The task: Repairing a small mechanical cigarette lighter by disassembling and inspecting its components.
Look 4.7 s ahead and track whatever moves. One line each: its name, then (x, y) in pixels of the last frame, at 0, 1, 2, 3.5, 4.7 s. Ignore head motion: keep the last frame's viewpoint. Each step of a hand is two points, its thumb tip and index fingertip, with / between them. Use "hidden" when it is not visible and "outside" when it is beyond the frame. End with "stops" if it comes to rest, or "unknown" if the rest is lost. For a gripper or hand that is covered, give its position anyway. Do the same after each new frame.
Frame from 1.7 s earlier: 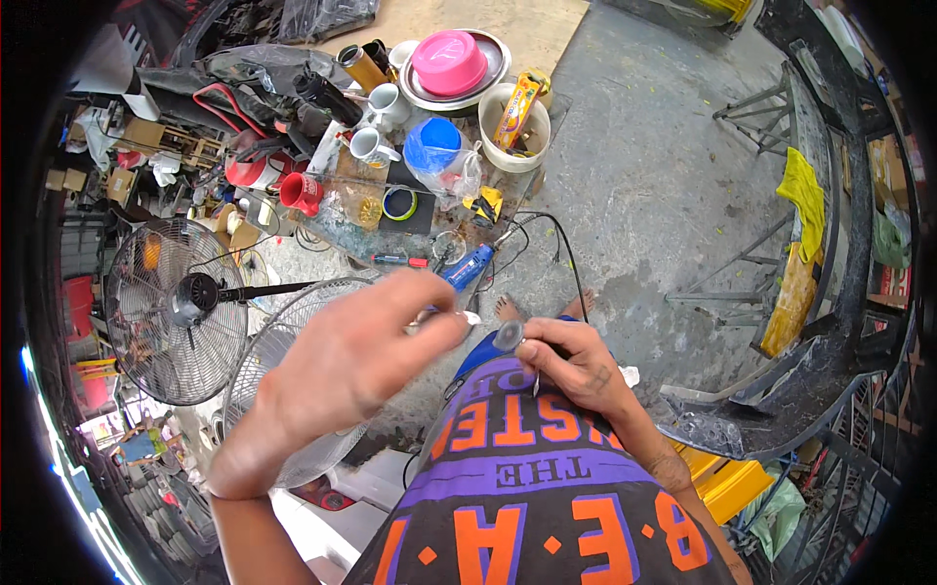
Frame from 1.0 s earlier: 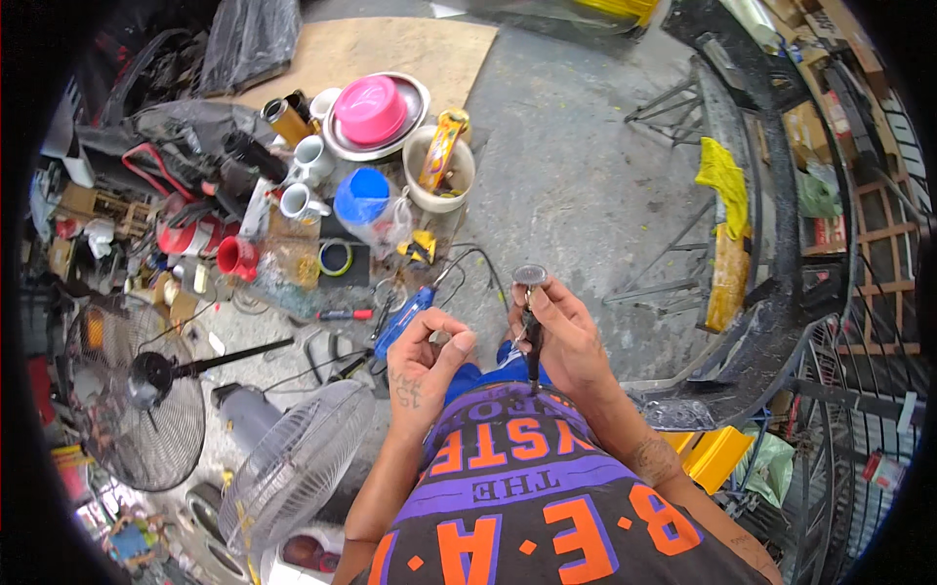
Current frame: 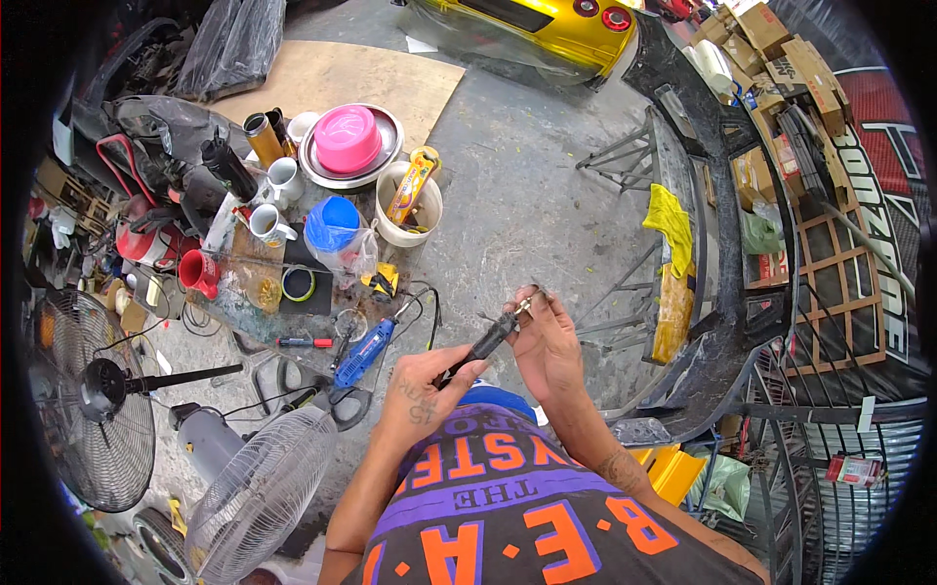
black rotary tool handpiece: (489, 342) (409, 303) (326, 297) (350, 300) (305, 319)
small cutting disc on mandrel: (539, 292) (453, 283) (331, 276) (359, 272) (379, 235)
left hand: (479, 368)/(474, 350) (448, 307)/(454, 332) (325, 290)/(348, 315) (349, 286)/(365, 308) (310, 311)/(317, 323)
right hand: (546, 298)/(531, 293) (459, 297)/(442, 296) (335, 273)/(322, 282) (359, 266)/(353, 273) (384, 232)/(380, 237)

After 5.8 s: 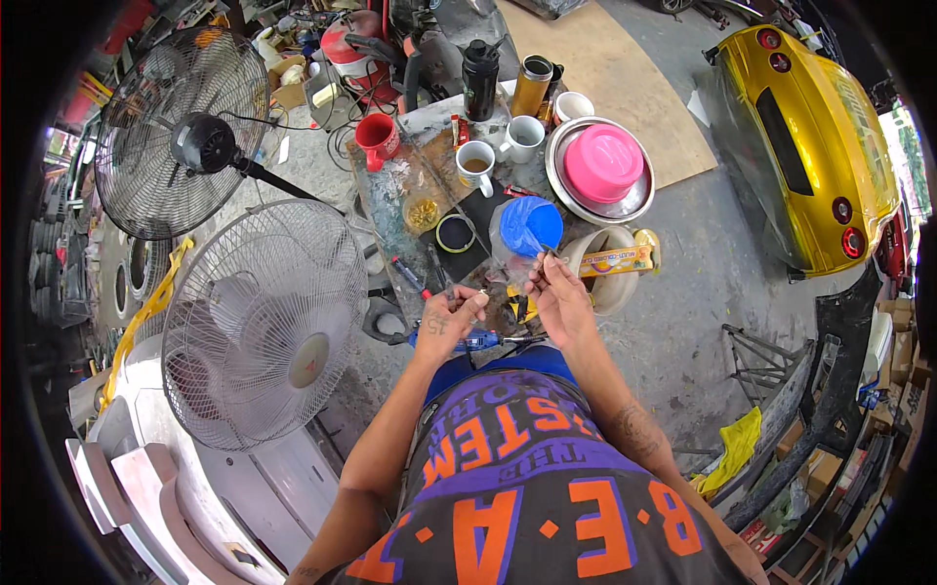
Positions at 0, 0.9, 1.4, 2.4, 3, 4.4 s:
small cutting disc on mandrel: (543, 256) (547, 298) (519, 327) (512, 340) (514, 321) (481, 305)
left hand: (483, 298)/(481, 304) (468, 281)/(461, 284) (433, 352)/(427, 361) (407, 389)/(404, 393) (413, 388)/(412, 390) (413, 394)/(412, 399)
right hand: (551, 261)/(543, 259) (551, 300)/(543, 300) (522, 330)/(518, 331) (516, 338)/(515, 340) (514, 329)/(512, 335) (482, 307)/(485, 309)

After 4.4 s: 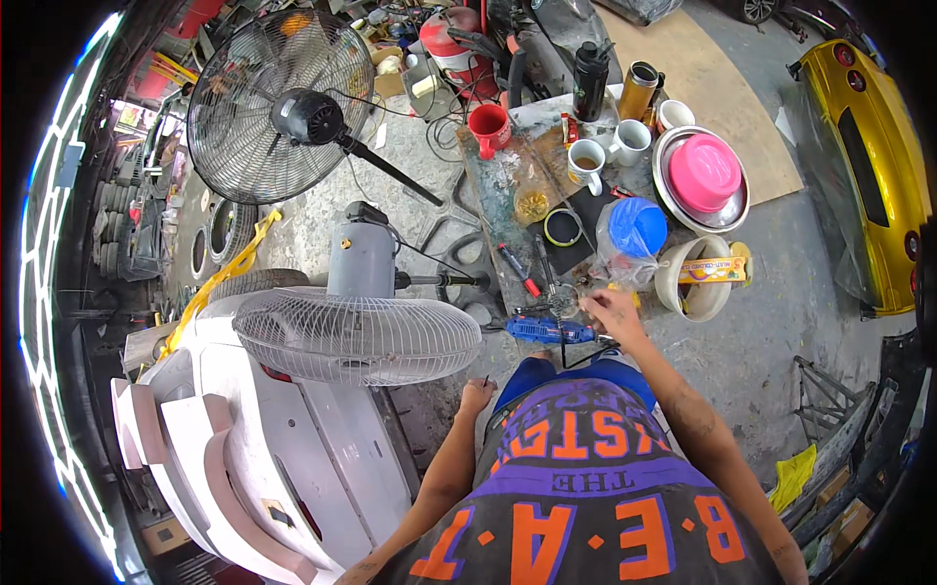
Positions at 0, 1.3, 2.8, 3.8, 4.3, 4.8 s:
black rotary tool handpiece: (545, 263) (545, 263) (545, 263) (545, 263) (551, 269) (568, 314)
small cutting disc on mandrel: (583, 298) (499, 216) hidden hidden hidden hidden
left hand: (496, 381)/(493, 386) (463, 407)/(459, 398) (503, 361)/(491, 359) (548, 352)/(541, 348) (497, 356)/(493, 352) (507, 322)/(504, 320)
right hand: (584, 300)/(585, 303) (499, 222)/(511, 222) (509, 262)/(509, 253) (559, 329)/(557, 332) (540, 257)/(554, 259) (565, 301)/(572, 296)

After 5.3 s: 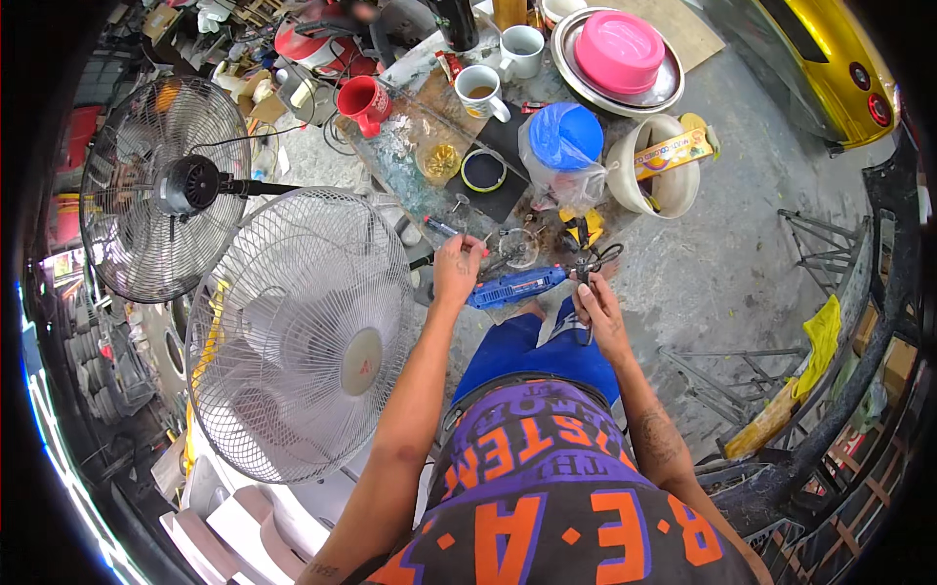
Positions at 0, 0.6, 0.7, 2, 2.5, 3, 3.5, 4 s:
black rotary tool handpiece: (584, 290) (593, 290) (594, 289) (575, 312) (571, 325) (589, 335) (628, 315) (622, 308)
left hand: (481, 245)/(476, 249) (489, 226)/(485, 224) (500, 226)/(496, 222) (555, 305)/(553, 292) (547, 331)/(555, 314) (499, 271)/(496, 255) (490, 235)/(485, 226) (500, 241)/(494, 233)
right hand: (581, 289)/(573, 280) (578, 291)/(578, 295) (579, 291)/(579, 295) (559, 326)/(547, 300) (553, 343)/(542, 314) (584, 345)/(556, 345) (619, 339)/(591, 328) (594, 341)/(587, 319)

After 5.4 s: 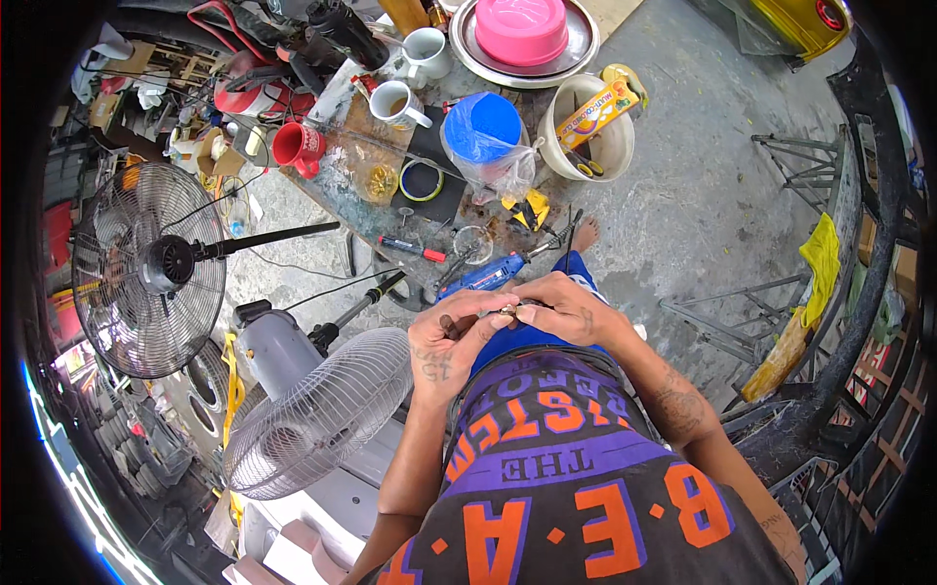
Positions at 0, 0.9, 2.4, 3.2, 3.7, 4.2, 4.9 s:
black rotary tool handpiece: (521, 307) (524, 308) (607, 295) (592, 295) (558, 307) (553, 304) (544, 338)
thin metal bit with pale tip: hidden hidden (413, 223) (555, 305) (538, 321) (531, 314) (521, 350)
left hand: (503, 318)/(505, 298) (504, 321)/(505, 303) (436, 235)/(431, 229) (533, 319)/(530, 304) (537, 330)/(535, 315) (517, 320)/(517, 307) (504, 352)/(498, 346)
right hand: (520, 312)/(515, 313) (521, 322)/(496, 306) (614, 301)/(597, 309) (598, 306)/(586, 303) (553, 319)/(545, 309) (545, 320)/(519, 307) (533, 354)/(502, 334)

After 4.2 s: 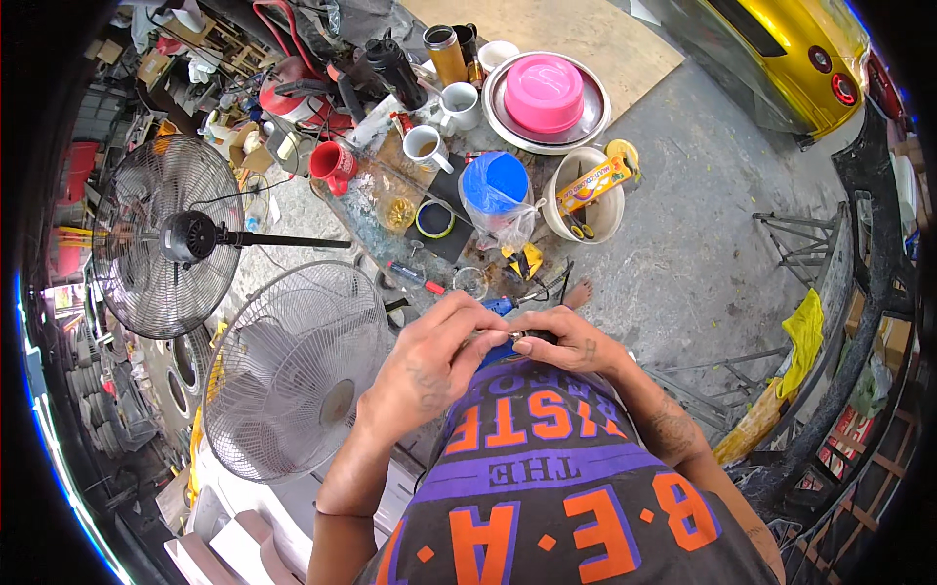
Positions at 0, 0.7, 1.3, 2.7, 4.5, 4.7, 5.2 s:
black rotary tool handpiece: (527, 336) (514, 358) (517, 363) (512, 371) (509, 374) (508, 373) (507, 364)
thin metal bit with pale tip: (505, 336) (492, 358) (493, 374) (494, 374) (468, 359) (476, 370) (465, 365)
left hand: (493, 339)/(495, 329) (478, 358)/(475, 352) (478, 376)/(468, 369) (494, 389)/(493, 365) (461, 367)/(439, 344) (463, 374)/(444, 362) (457, 375)/(448, 352)
right hand: (519, 349)/(498, 336) (502, 370)/(480, 350) (504, 378)/(481, 360) (512, 390)/(493, 370) (493, 393)/(468, 375) (493, 393)/(461, 367) (499, 388)/(477, 369)

